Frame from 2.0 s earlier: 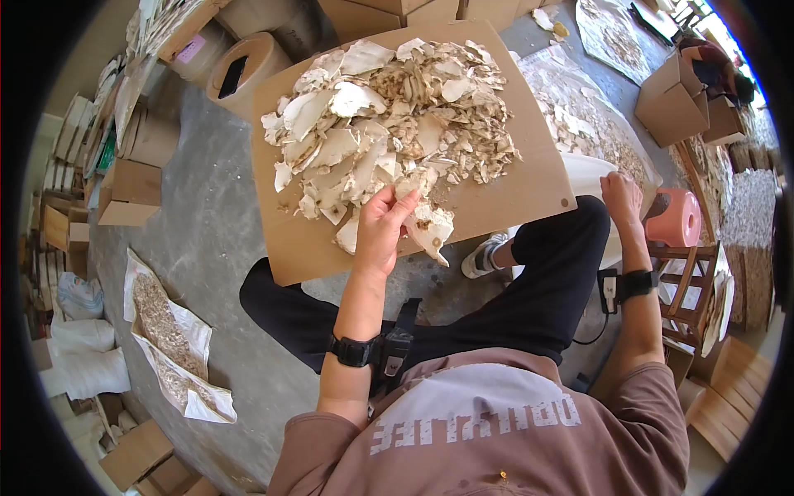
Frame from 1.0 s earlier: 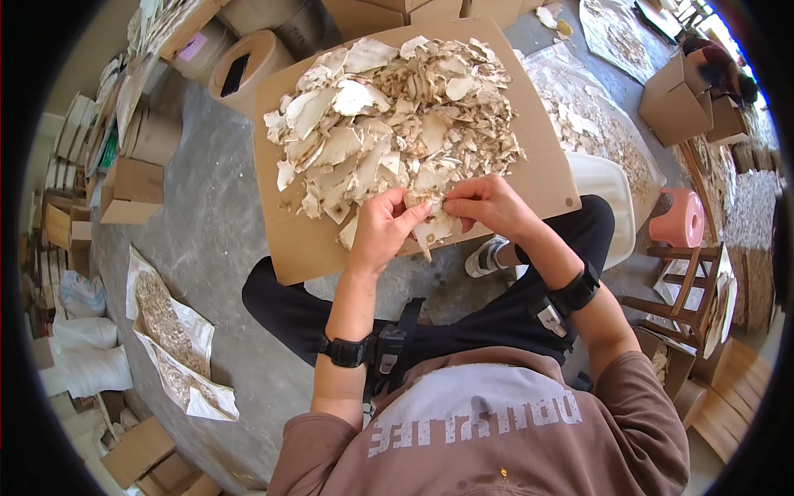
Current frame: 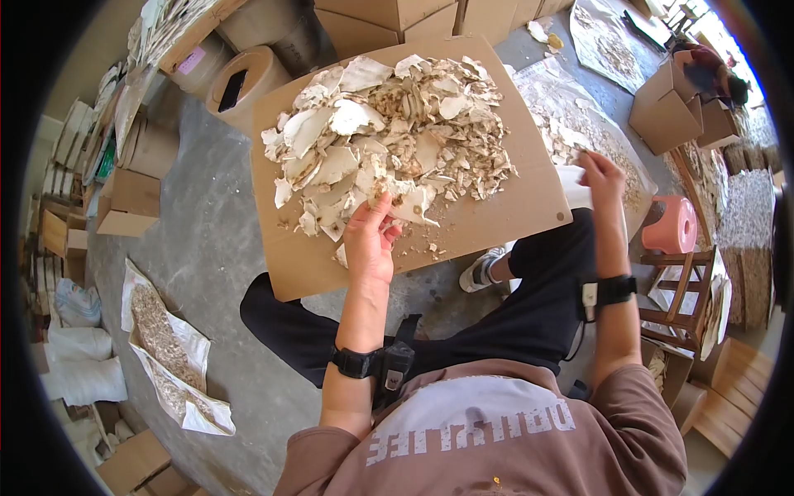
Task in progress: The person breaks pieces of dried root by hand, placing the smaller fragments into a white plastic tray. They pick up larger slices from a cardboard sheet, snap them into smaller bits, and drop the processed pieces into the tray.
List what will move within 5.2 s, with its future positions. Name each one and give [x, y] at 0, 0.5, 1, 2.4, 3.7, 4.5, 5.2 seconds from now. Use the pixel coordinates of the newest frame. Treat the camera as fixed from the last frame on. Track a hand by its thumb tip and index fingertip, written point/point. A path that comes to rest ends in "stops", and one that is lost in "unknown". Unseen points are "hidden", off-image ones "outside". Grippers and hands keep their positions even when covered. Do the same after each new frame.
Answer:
large speckled dried root slice: [403, 197] [432, 184] [417, 203] [422, 212] [416, 222] [446, 224] [411, 208]
left hand: [384, 195]/[384, 197] [416, 193]/[423, 192] [421, 218]/[422, 206] [439, 226]/[437, 227] [415, 213]/[420, 198] [452, 222]/[453, 214] [420, 211]/[416, 213]
right hand: [583, 159]/[582, 151] [468, 190]/[458, 185] [446, 215]/[452, 221] [440, 215]/[442, 213] [471, 186]/[460, 184] [533, 147]/[523, 139] [433, 210]/[429, 205]

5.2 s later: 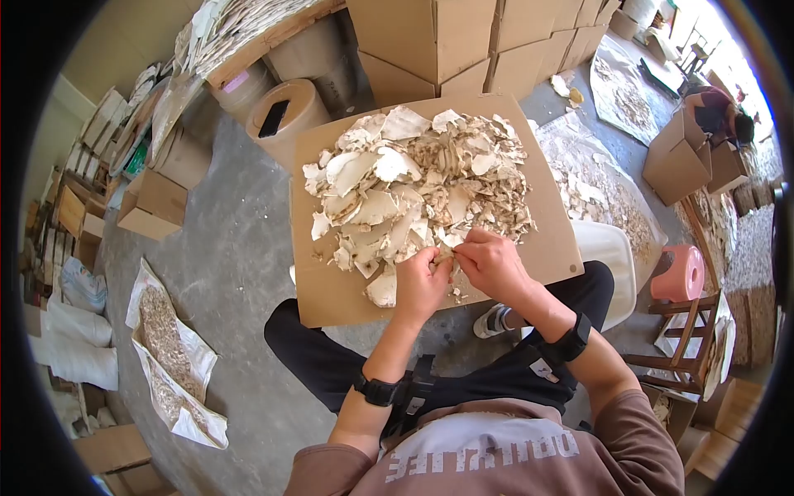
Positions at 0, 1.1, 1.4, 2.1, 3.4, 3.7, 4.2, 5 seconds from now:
large speckled dried root slice: [444, 254] [453, 258] [450, 251] [449, 249] [460, 257] [445, 255] [461, 274] [474, 266]
left hand: [452, 257]/[448, 259] [451, 243]/[456, 250] [449, 248]/[445, 257] [443, 254]/[440, 260] [457, 243]/[459, 250] [430, 248]/[428, 244] [449, 260]/[446, 250] [470, 266]/[466, 256]
right hand: [464, 257]/[461, 253] [465, 241]/[465, 241] [459, 255]/[468, 256] [458, 257]/[465, 255] [479, 233]/[479, 236] [537, 212]/[528, 216] [641, 246]/[636, 249] [498, 270]/[493, 273]

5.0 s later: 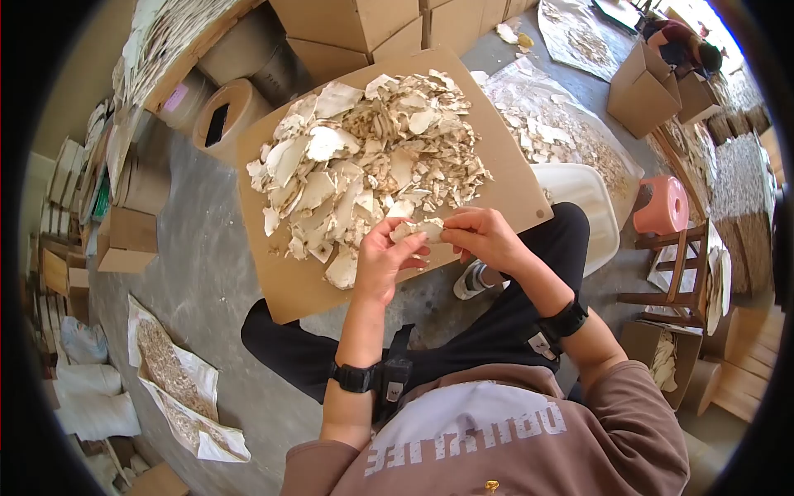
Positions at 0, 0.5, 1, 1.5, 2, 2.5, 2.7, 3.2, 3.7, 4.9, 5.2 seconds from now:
large speckled dried root slice: [419, 231] [408, 236] [407, 239] [400, 247] [423, 243] [423, 222] [424, 226] [417, 221] [407, 227] hidden hidden
left hand: [413, 231]/[409, 222] [417, 238]/[408, 232] [416, 238]/[407, 234] [392, 231]/[390, 226] [409, 234]/[405, 225] [419, 231]/[417, 219] [423, 232]/[424, 221] [421, 222]/[414, 219] [391, 214]/[393, 212] [405, 221]/[409, 214] [410, 226]/[416, 221]
right hand: [446, 230]/[442, 234] [432, 238]/[437, 240] [431, 233]/[437, 235] [500, 188]/[492, 194] [618, 195]/[619, 183] [443, 221]/[436, 220] [443, 228]/[439, 230] [435, 220]/[433, 217] [446, 200]/[440, 208] [615, 197]/[626, 184] [517, 185]/[508, 173]

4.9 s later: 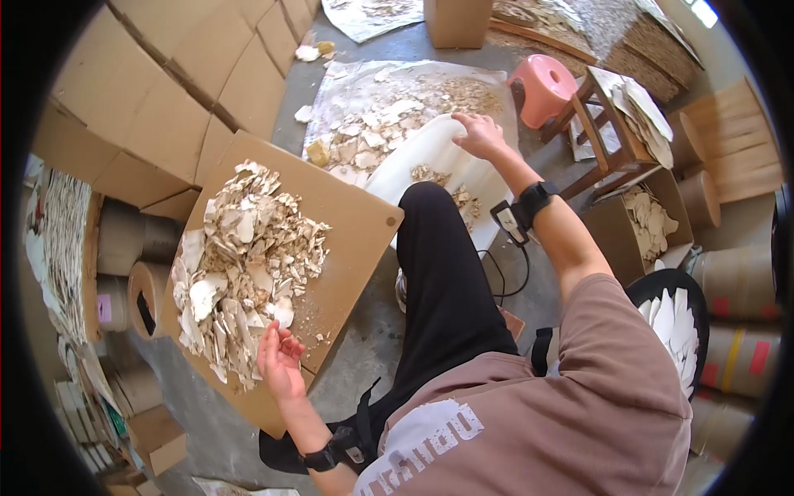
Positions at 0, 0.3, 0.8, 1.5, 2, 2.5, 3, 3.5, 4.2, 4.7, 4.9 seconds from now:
small white and brown root slice: [283, 312] [283, 312] [282, 315] [286, 328] [290, 332] [283, 330] [280, 334] [280, 334] [273, 340] [270, 332] [287, 330]
left hand: [270, 332]/[273, 321] [274, 335]/[279, 325] [264, 357]/[268, 347] [273, 341]/[272, 334] [281, 339]/[282, 335] [268, 340]/[268, 330] [276, 342]/[275, 333] [274, 341]/[272, 333] [268, 346]/[261, 339] [251, 349]/[241, 338] [266, 340]/[268, 328]
right hand: [460, 137]/[464, 115] [333, 229]/[322, 223] [289, 312]/[280, 305] [276, 316]/[275, 316] [285, 332]/[288, 330] [280, 320]/[283, 323] [279, 327]/[280, 326] [279, 326]/[284, 330] [279, 325]/[275, 331] [271, 334]/[277, 335] [290, 328]/[294, 329]

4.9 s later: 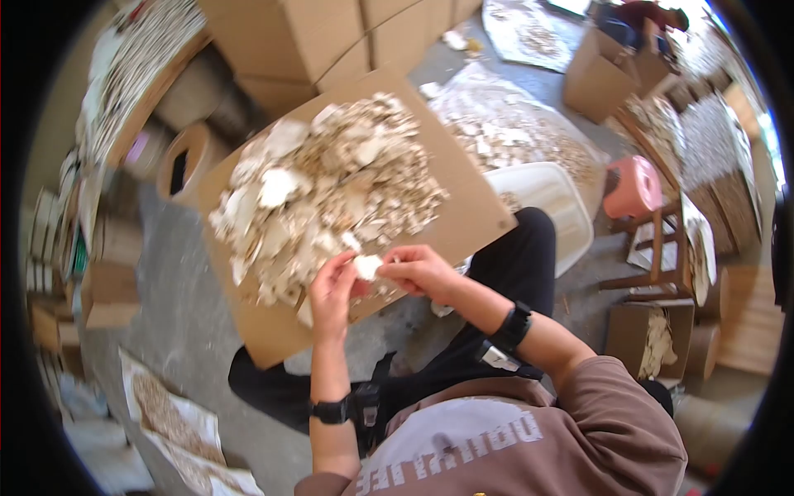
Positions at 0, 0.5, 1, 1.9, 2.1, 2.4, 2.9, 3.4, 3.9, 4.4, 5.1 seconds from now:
small white and brown root slice: [367, 267] [512, 185] [391, 261] [557, 161] [567, 162] hidden hidden hidden hidden hidden hidden
left hand: [348, 264]/[351, 254] [368, 269]/[375, 262] [382, 261]/[379, 256] [377, 261]/[380, 256] [382, 261]/[386, 258] [383, 272]/[386, 267] [371, 279]/[374, 274] [374, 282]/[377, 277] unknown
right hand: [383, 266]/[385, 269] [511, 198]/[501, 201] [418, 268]/[407, 271] [556, 152]/[548, 144] [568, 152]/[560, 142] [530, 173]/[531, 155] [444, 217]/[443, 206] [440, 199]/[442, 190] [427, 196]/[429, 199] [505, 167]/[497, 163] [441, 211]/[433, 195]

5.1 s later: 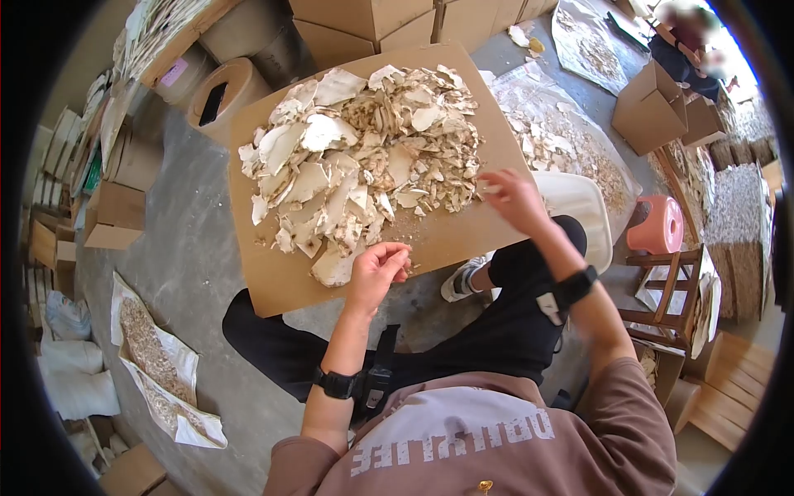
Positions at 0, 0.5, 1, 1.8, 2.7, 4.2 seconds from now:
oval dried root slice: hidden hidden [406, 190] [378, 211] [389, 229] [380, 223]
left hand: [402, 253]/[407, 249] [404, 253]/[409, 250] [386, 220]/[394, 215] [374, 215]/[379, 202] [396, 238]/[390, 234] [386, 231]/[385, 221]
right hand: [487, 196]/[482, 178] [403, 126]/[406, 116] [440, 184]/[435, 188] [415, 216]/[407, 220] [423, 224]/[422, 222] [399, 216]/[397, 222]

